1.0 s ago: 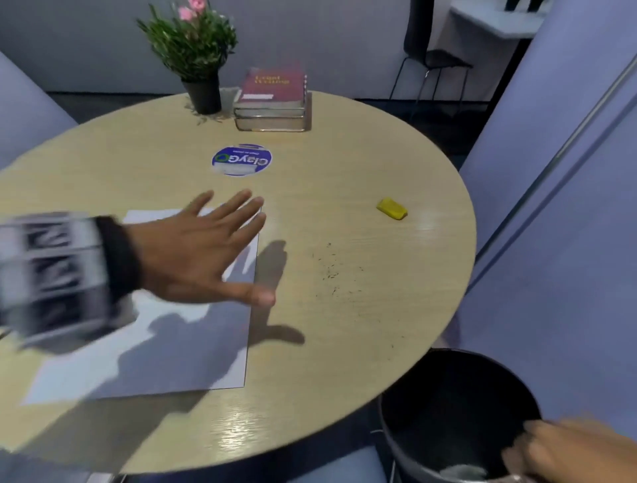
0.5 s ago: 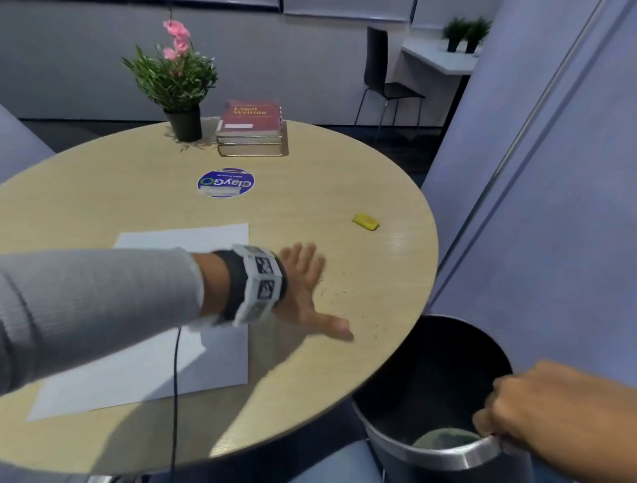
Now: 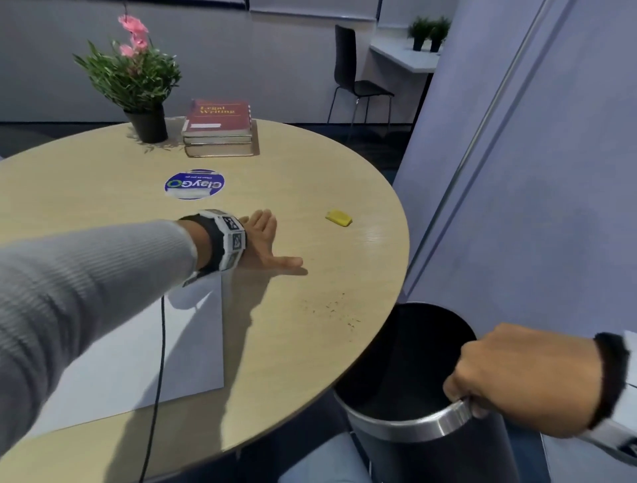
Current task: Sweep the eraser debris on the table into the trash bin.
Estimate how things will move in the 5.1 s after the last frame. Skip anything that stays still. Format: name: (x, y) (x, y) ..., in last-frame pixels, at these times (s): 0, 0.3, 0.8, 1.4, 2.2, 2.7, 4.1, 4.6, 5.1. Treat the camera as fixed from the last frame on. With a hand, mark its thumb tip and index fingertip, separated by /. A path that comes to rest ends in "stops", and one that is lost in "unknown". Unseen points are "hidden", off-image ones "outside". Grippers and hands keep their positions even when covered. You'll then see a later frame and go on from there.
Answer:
black trash bin with silver rim: (416, 393) (427, 390) (432, 390) (419, 395) (397, 399) (398, 395) hidden hidden hidden
left hand: (311, 261)/(273, 221) (385, 409)/(388, 319) (414, 409)/(407, 324) (413, 461)/(405, 353) (328, 439)/(321, 329) (354, 443)/(313, 348) unknown
right hand: (479, 384)/(473, 399) (480, 379)/(471, 393) (471, 385)/(467, 403) (446, 394)/(454, 409) (447, 397)/(451, 416) (449, 389)/(453, 410) unknown

